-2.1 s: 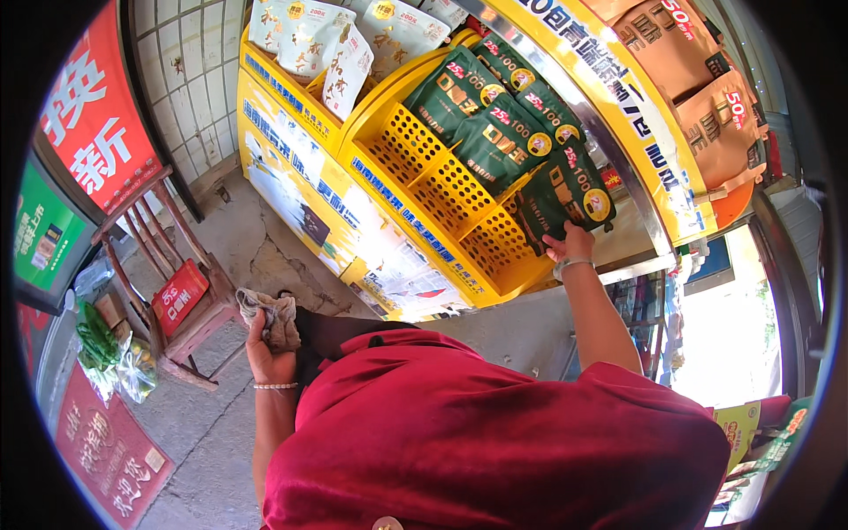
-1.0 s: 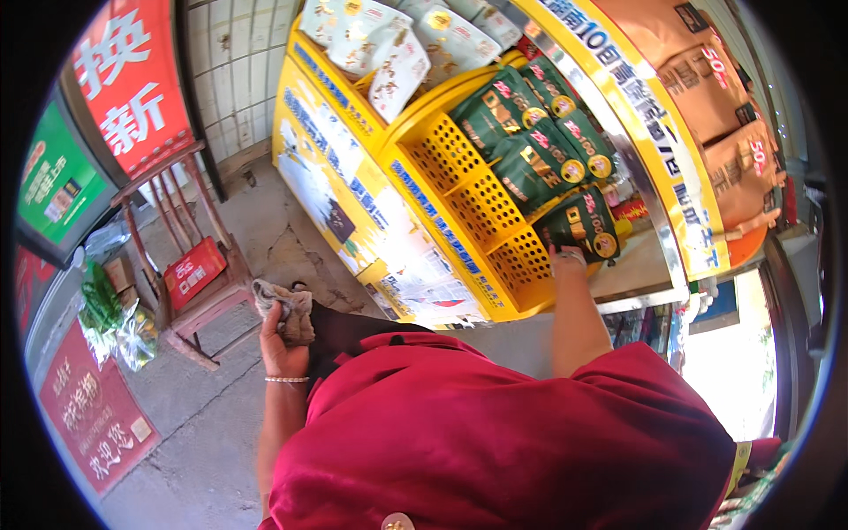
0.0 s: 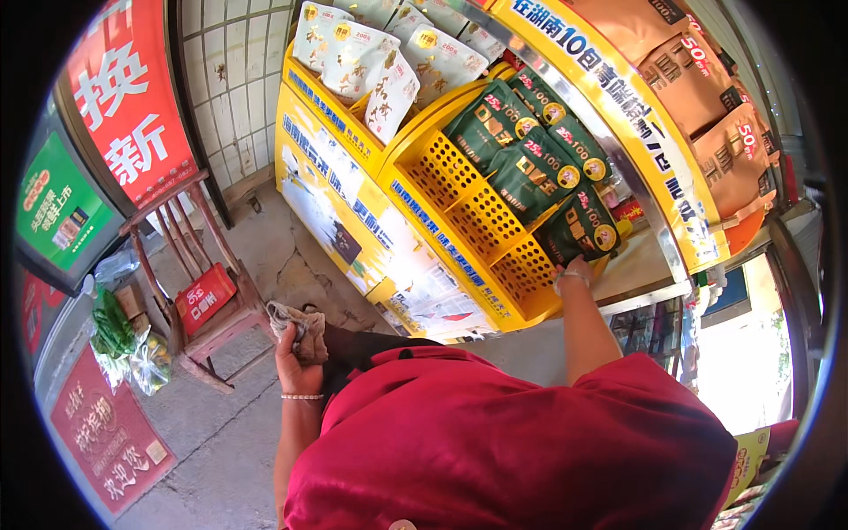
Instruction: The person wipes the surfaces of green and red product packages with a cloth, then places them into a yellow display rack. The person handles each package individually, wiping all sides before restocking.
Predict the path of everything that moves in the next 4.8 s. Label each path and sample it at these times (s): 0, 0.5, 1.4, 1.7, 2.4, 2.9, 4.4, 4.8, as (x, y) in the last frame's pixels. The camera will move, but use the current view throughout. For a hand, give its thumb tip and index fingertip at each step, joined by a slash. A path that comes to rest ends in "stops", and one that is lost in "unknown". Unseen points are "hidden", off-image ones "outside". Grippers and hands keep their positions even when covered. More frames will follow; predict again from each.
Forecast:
grey crumpled cloth: (301, 330) (303, 335) (291, 350) (291, 351) (293, 346) (289, 349) (289, 342) (295, 339)
dark green snack pouch: (578, 229) (578, 197) (464, 152) (462, 153) (455, 154) stops
left hand: (291, 325)/(296, 318) (290, 328)/(296, 320) (277, 345)/(282, 335) (278, 347)/(283, 338) (279, 341)/(286, 335) (276, 343)/(281, 333) (275, 336)/(286, 325) (279, 331)/(289, 323)
right hand: (575, 257)/(575, 262) (591, 220)/(582, 236) (469, 176)/(469, 176) (480, 171)/(485, 172) (475, 168)/(478, 173) (508, 180)/(509, 174) (485, 141)/(497, 123) (546, 169)/(563, 155)

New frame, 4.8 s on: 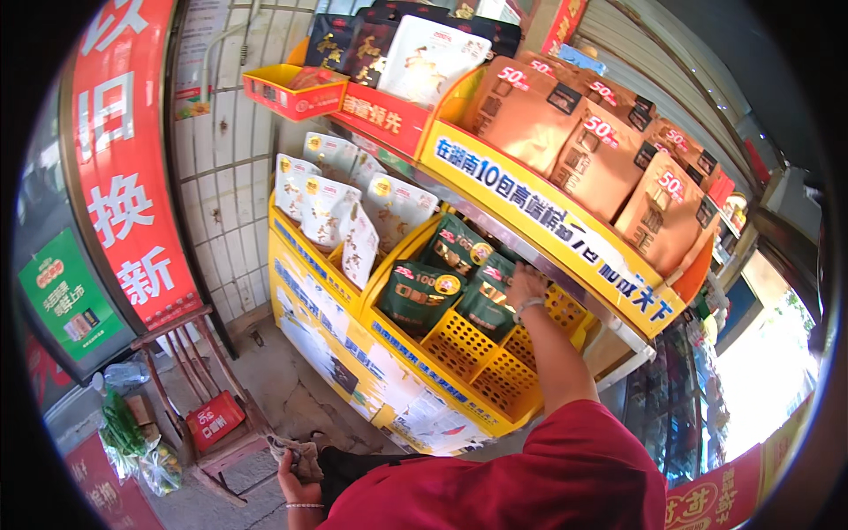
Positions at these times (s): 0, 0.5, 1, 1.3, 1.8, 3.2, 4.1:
dark green snack pouch: (492, 295) (488, 310) (495, 308) (475, 333) stops
dark green snack pouch: (521, 266) (521, 266) (521, 266) (521, 266) (521, 266) (517, 267) (534, 278)
right hand: (507, 284)/(521, 265) (504, 316)/(517, 311) (535, 309)/(535, 299) (507, 316)/(514, 315) (500, 299)/(506, 300) (515, 283)/(518, 277) (551, 283)/(556, 283)

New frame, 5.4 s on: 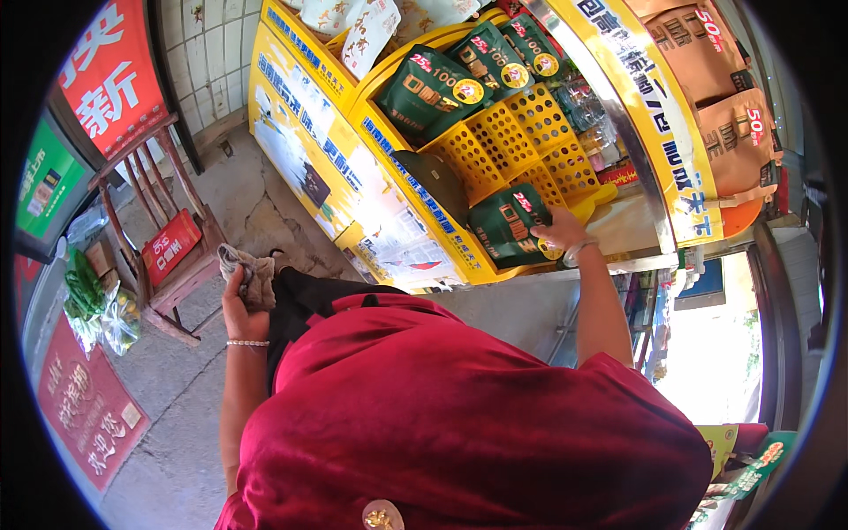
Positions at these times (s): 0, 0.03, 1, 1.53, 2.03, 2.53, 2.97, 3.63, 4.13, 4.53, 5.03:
grey crumpled cloth: (250, 277) (250, 277) (242, 289) (245, 295) (239, 312) (234, 312) (232, 310) (241, 306) (241, 303) (239, 301) (242, 296)
dark green snack pouch: (433, 183) (433, 183) (478, 155) stops
dark green snack pouch: (531, 48) (531, 48) (531, 48) (531, 48) (530, 45) (544, 63) (561, 90) (568, 101) (579, 95) (588, 92) (588, 92)
left hand: (237, 268)/(245, 260) (237, 268)/(246, 261) (229, 279)/(235, 272) (231, 283)/(238, 276) (226, 303)/(228, 297) (221, 301)/(226, 295) (218, 297)/(224, 292) (225, 294)/(232, 286) (228, 293)/(236, 287) (226, 292)/(234, 284) (226, 285)/(237, 277)
right hand: (532, 229)/(537, 209) (530, 228)/(537, 203) (506, 139)/(503, 130) (521, 111)/(517, 119) (538, 66)/(549, 75) (572, 82)/(569, 85) (596, 120)/(595, 125) (573, 126)/(585, 129) (576, 119)/(583, 123) (583, 134)/(592, 137) (536, 204)/(547, 183)

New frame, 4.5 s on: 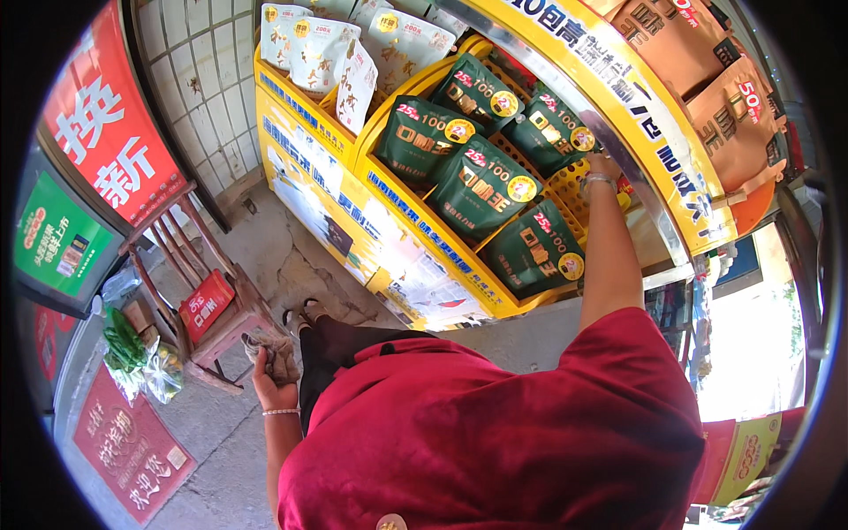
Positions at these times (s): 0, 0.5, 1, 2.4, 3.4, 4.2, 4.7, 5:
grey crumpled cloth: (274, 356) (276, 352) (279, 347) (278, 339) (276, 348) (278, 352) (275, 357) (272, 358)
dark green snack pouch: (533, 249) (536, 249) (561, 224) (583, 203) (548, 157) (529, 147) (525, 151) (517, 151)
left hand: (261, 349)/(267, 342) (260, 343)/(270, 335) (263, 339)/(271, 331) (264, 332)/(271, 325) (261, 337)/(270, 332) (264, 343)/(270, 335) (261, 346)/(268, 341) (257, 347)/(264, 342)
right hand: (587, 146)/(597, 147) (548, 231)/(557, 207) (596, 208)/(595, 209) (610, 182)/(597, 165) (582, 138)/(576, 122) (562, 139)/(554, 120) (554, 141)/(545, 128) (536, 133)/(532, 118)

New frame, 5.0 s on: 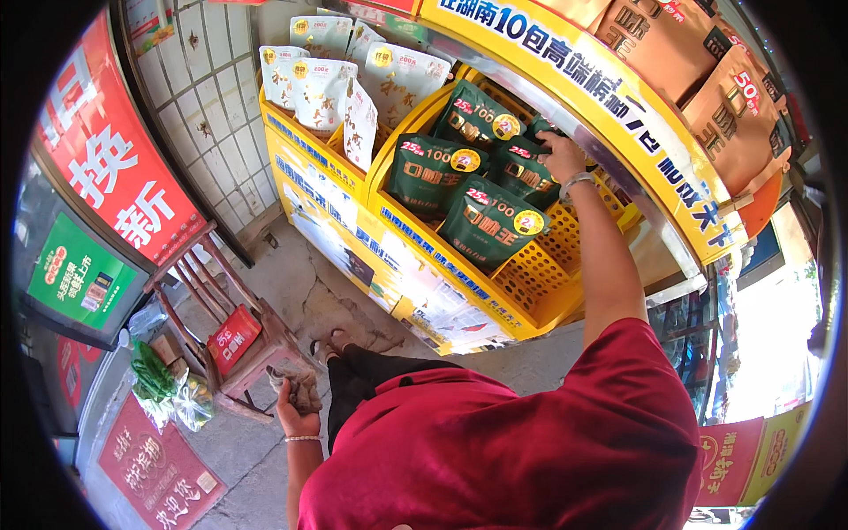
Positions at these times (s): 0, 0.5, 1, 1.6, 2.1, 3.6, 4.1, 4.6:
dark green snack pouch: (541, 129) (541, 129) (541, 129) (541, 129) (552, 139) (561, 249) (578, 237) (570, 255)
right hand: (541, 153)/(536, 138) (535, 129)/(541, 124) (517, 218)/(526, 205) (558, 185)/(560, 192) (583, 151)/(588, 162) (612, 200)/(616, 210) (624, 221)/(621, 217) (613, 225)/(608, 232)

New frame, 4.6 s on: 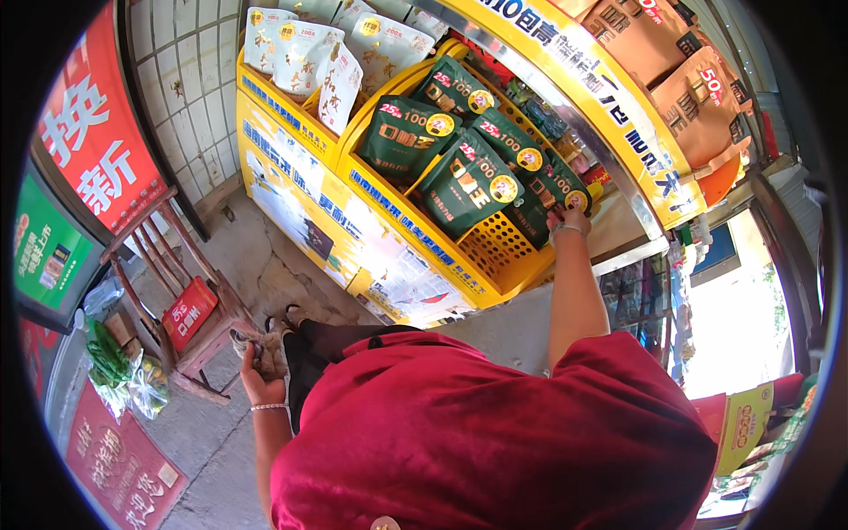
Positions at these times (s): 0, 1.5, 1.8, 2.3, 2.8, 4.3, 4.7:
left hand: (249, 344)/(259, 337) (247, 343)/(255, 335) (243, 344)/(251, 336) (246, 344)/(256, 336) (246, 343)/(256, 336) (248, 352)/(254, 345) (243, 357)/(249, 352)
right hand: (575, 202)/(569, 210) (552, 190)/(557, 161) (544, 178)/(549, 155) (546, 164)/(555, 168) (556, 157)/(549, 156) (474, 141)/(480, 132) (409, 117)/(425, 115)

